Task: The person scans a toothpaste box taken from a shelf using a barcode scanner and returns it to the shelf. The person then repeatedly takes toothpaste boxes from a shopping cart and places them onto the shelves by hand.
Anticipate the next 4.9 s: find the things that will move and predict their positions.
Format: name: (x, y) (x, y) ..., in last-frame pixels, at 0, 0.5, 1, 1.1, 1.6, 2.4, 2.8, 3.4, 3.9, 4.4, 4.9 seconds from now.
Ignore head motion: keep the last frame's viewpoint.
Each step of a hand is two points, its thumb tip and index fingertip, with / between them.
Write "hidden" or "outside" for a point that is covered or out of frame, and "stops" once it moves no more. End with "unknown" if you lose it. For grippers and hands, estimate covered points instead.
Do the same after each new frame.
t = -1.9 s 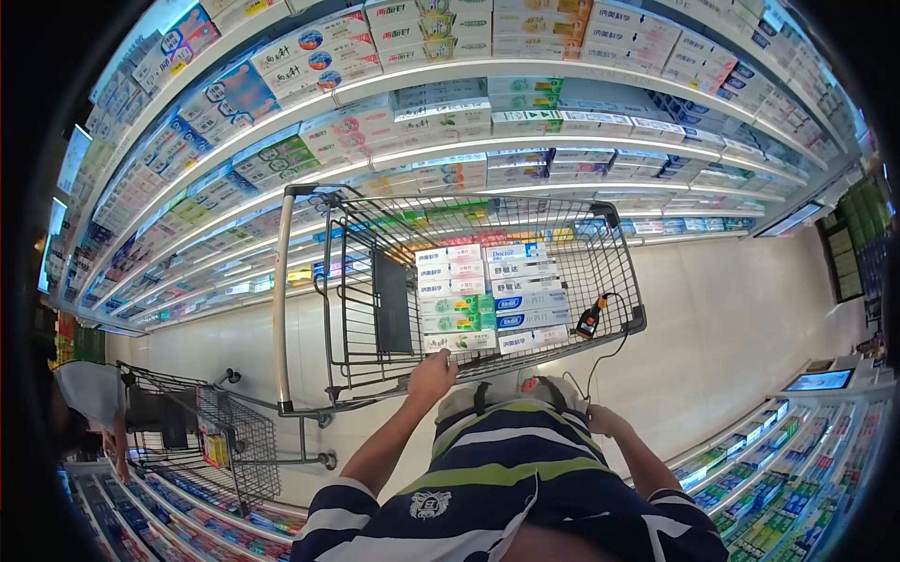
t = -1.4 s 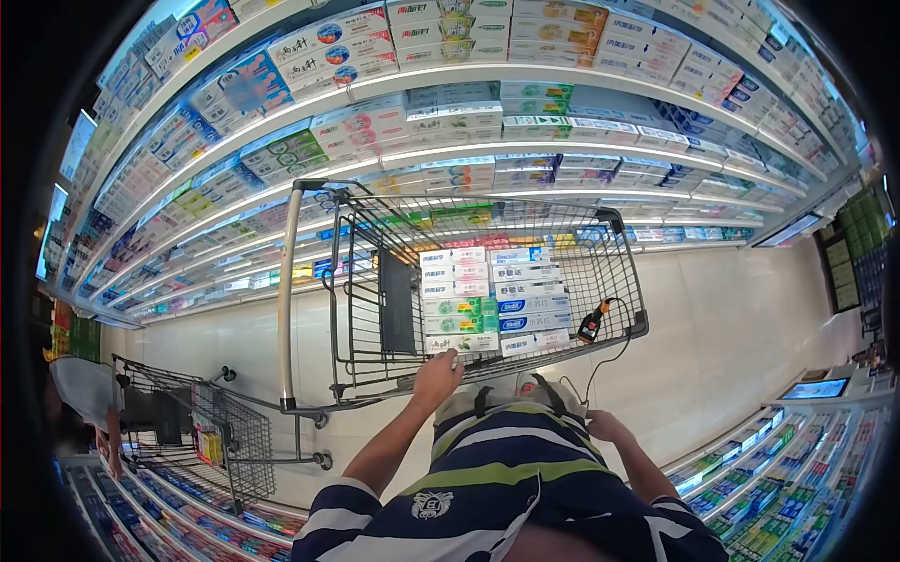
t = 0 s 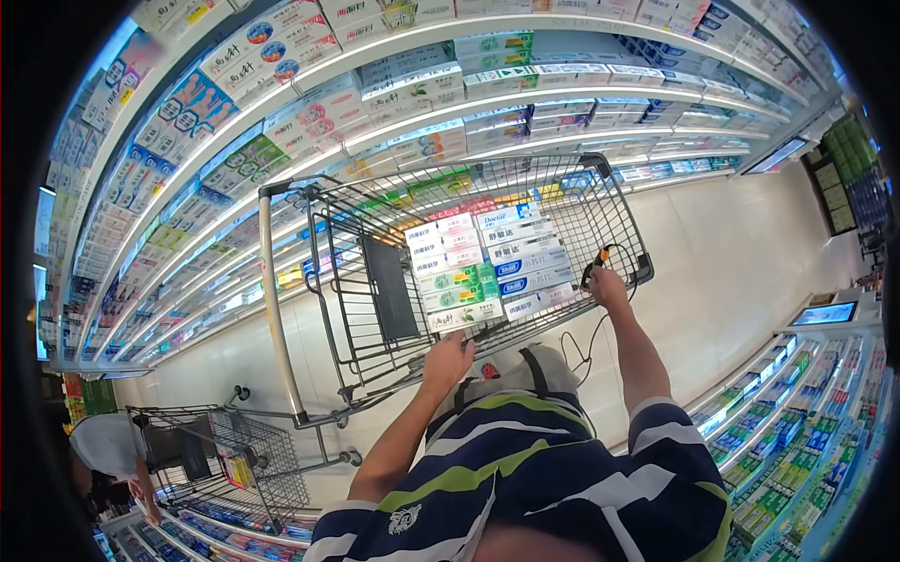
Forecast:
white toothpaste box with green leaf: (413, 83) (413, 83) (413, 83) (413, 83) (403, 85) (466, 194) (505, 213) (503, 224) (510, 220) (513, 227) (517, 240)
left hand: (472, 343)/(461, 338) (472, 342)/(461, 339) (477, 337)/(461, 334) (471, 334)/(454, 335) (467, 337)/(456, 342) (423, 240)/(417, 237) (450, 222)/(457, 219) (422, 227)/(449, 232) (432, 233)/(459, 239) (437, 239)/(458, 240) (443, 235)/(456, 232)
right hand: (593, 277)/(593, 279) (595, 277)/(596, 275) (508, 150)/(501, 126) (466, 115)/(459, 89) (422, 95)/(409, 73) (502, 192)/(489, 167) (551, 211)/(533, 167) (563, 213)/(549, 205) (580, 199)/(563, 209) (587, 199)/(569, 210) (580, 206)/(566, 206)

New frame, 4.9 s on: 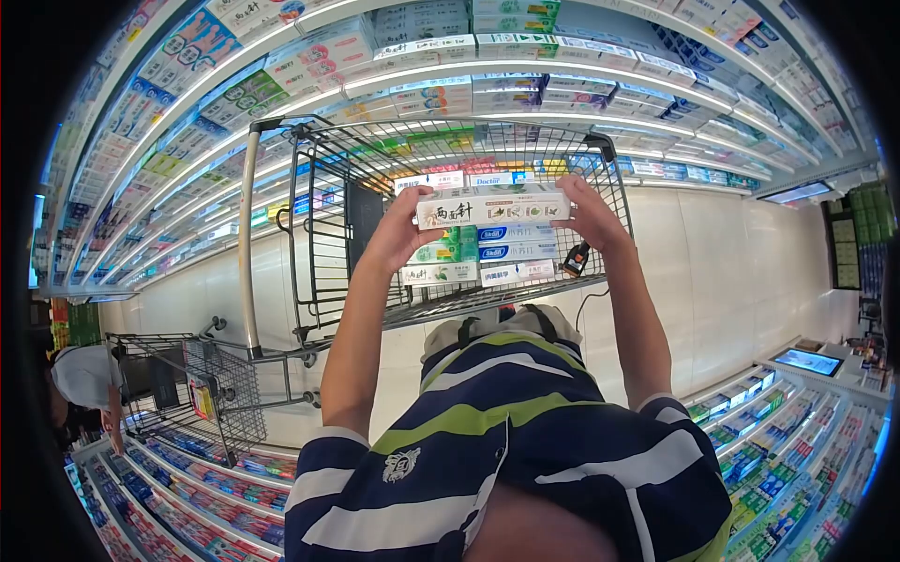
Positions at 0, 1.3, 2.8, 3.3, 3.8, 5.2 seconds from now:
white toothpaste box with green leaf: (492, 207) (522, 199) (484, 171) (503, 188) (559, 209) (588, 205)
black and orange barcode scanner: (578, 257) (578, 257) (594, 224) (635, 289) (637, 274) (663, 254)
left hand: (415, 189)/(431, 188) (458, 191)/(459, 191) (415, 189)/(411, 182) (436, 196)/(429, 181) (486, 220)/(474, 195) (530, 223)/(516, 202)
right hand: (568, 183)/(554, 181) (584, 178)/(563, 188) (607, 238)/(610, 230) (617, 312)/(619, 301) (622, 304)/(624, 293) (659, 281)/(658, 272)

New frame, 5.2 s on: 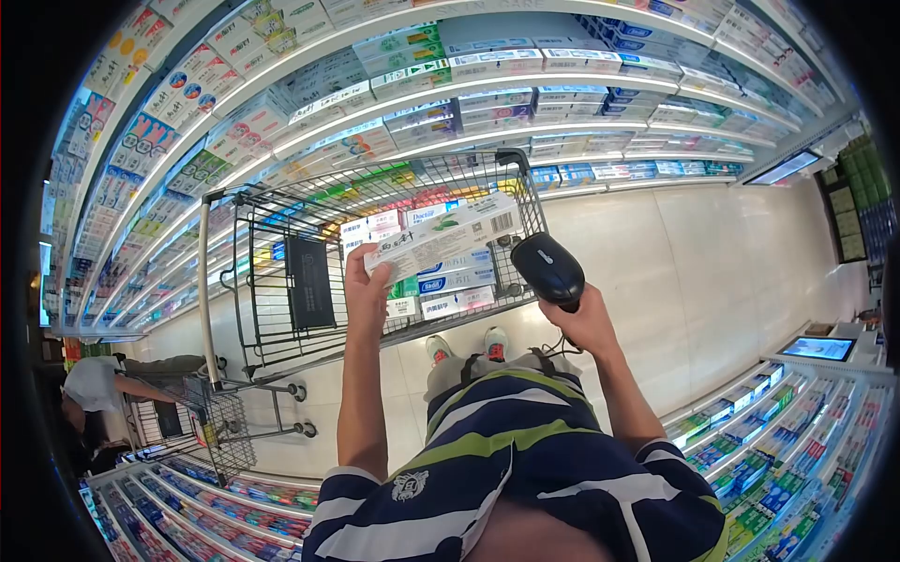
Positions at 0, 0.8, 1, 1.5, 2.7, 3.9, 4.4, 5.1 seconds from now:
white toothpaste box with green leaf: (444, 236) (355, 257) (343, 258) (357, 249) (480, 242) (471, 297) (469, 298) (527, 289)
black and orange barcode scanner: (550, 273) (507, 262) (508, 273) (512, 279) (497, 298) stops
left hand: (387, 266)/(375, 247) (304, 304)/(295, 292) (291, 305)/(283, 293) (304, 290)/(297, 276) (400, 272)/(395, 243) (408, 286)/(408, 278) (408, 289)/(406, 280) outside
right hand: (543, 305)/(547, 293) (514, 270)/(525, 262) (517, 274)/(526, 271) (528, 274)/(532, 267) (561, 238)/(545, 210) (535, 286)/(537, 251) (534, 285)/(536, 252) (562, 281)/(557, 261)

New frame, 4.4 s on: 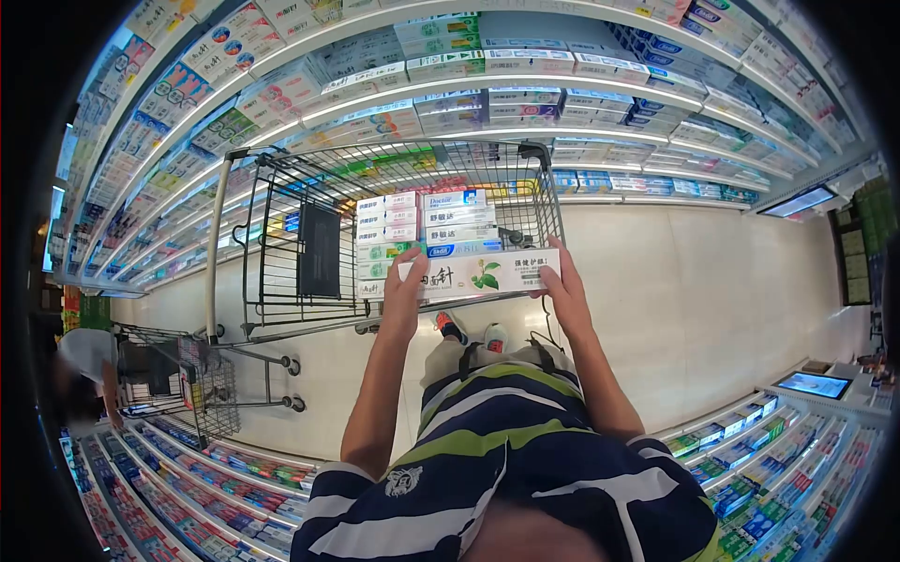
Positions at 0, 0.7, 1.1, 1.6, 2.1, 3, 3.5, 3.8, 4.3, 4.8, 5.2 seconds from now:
white toothpaste box with green leaf: (480, 274) (538, 271) (518, 272) (493, 274) (491, 262) (473, 210) (479, 205) (487, 203) (485, 189) (477, 190) (475, 205)
left hand: (421, 257)/(419, 250) (355, 523)/(236, 398) unknown
right hand: (545, 267)/(550, 238) (573, 265)/(570, 247) (562, 272)/(562, 255) (559, 275)/(562, 257) (557, 273)/(559, 254) (574, 190)/(569, 164) (594, 190)/(578, 158) (599, 188)/(584, 158) (599, 181)/(574, 162) (585, 188)/(558, 177) (570, 205)/(555, 186)

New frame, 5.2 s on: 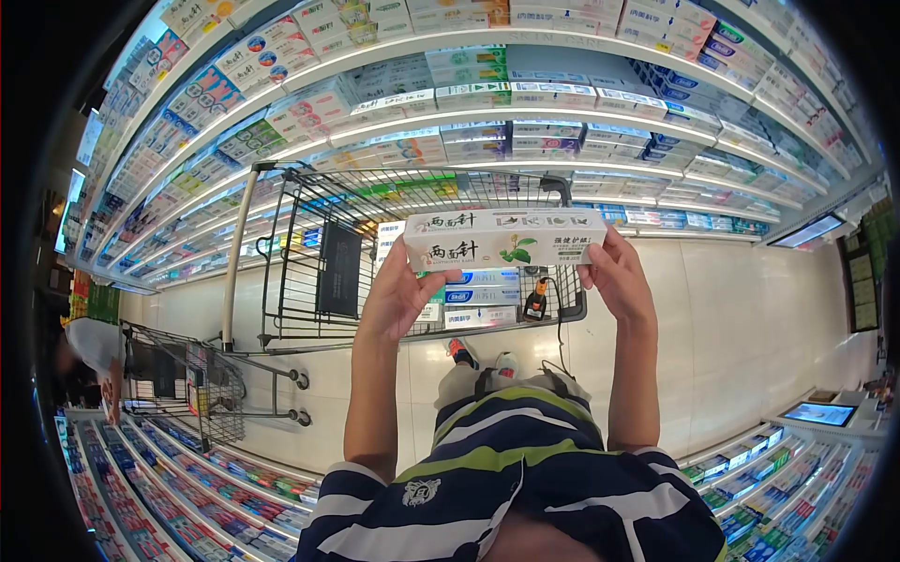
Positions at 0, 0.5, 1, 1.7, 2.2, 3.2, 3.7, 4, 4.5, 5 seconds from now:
white toothpaste box with green leaf: (505, 239) (503, 253) (493, 234) (493, 244) (462, 234) (344, 198) (372, 95) (376, 95) (381, 93) (383, 90)
left hand: (397, 242)/(425, 227) (391, 236)/(424, 229) (411, 246)/(421, 230) (416, 235)/(429, 226) (424, 260)/(397, 212) (313, 219)/(311, 169) (374, 273)/(369, 249) (398, 314)/(402, 294) (407, 334)/(416, 316) (409, 333)/(416, 317)
right hand: (593, 243)/(579, 223) (622, 226)/(585, 222) (574, 243)/(583, 193) (569, 272)/(574, 199) (504, 264)/(489, 192) (365, 211)/(371, 212) (383, 108)/(387, 88) (385, 102)/(387, 85) (392, 102)/(390, 84) (395, 105)/(388, 83)

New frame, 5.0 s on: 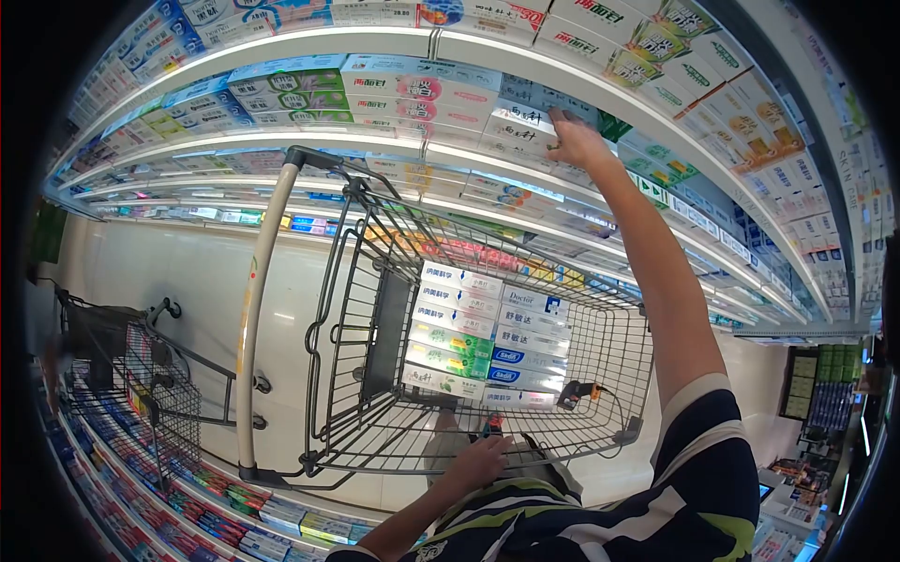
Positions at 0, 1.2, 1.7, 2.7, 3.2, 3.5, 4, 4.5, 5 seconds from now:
white toothpaste box with green leaf: (541, 121) (543, 124) hidden hidden hidden hidden (629, 194) stops
white toothpaste box with green leaf: (443, 384) (443, 384) (443, 384) (435, 381) (434, 384) (440, 385) (524, 410) (565, 438) (632, 416)
left hand: (503, 460)/(508, 439) (507, 460)/(508, 436) (501, 457)/(504, 436) (433, 387)/(438, 376) (434, 384)/(442, 374) (437, 394)/(446, 380) (529, 454)/(546, 428) (573, 501)/(599, 475) (613, 474)/(609, 453)
right hand: (551, 154)/(552, 115) (573, 161)/(558, 105) (568, 172)/(574, 120) (576, 438)/(577, 428) (573, 437)/(574, 429) (573, 438)/(575, 431) (601, 438)/(607, 404) (633, 466)/(626, 445) (702, 456)/(689, 442)

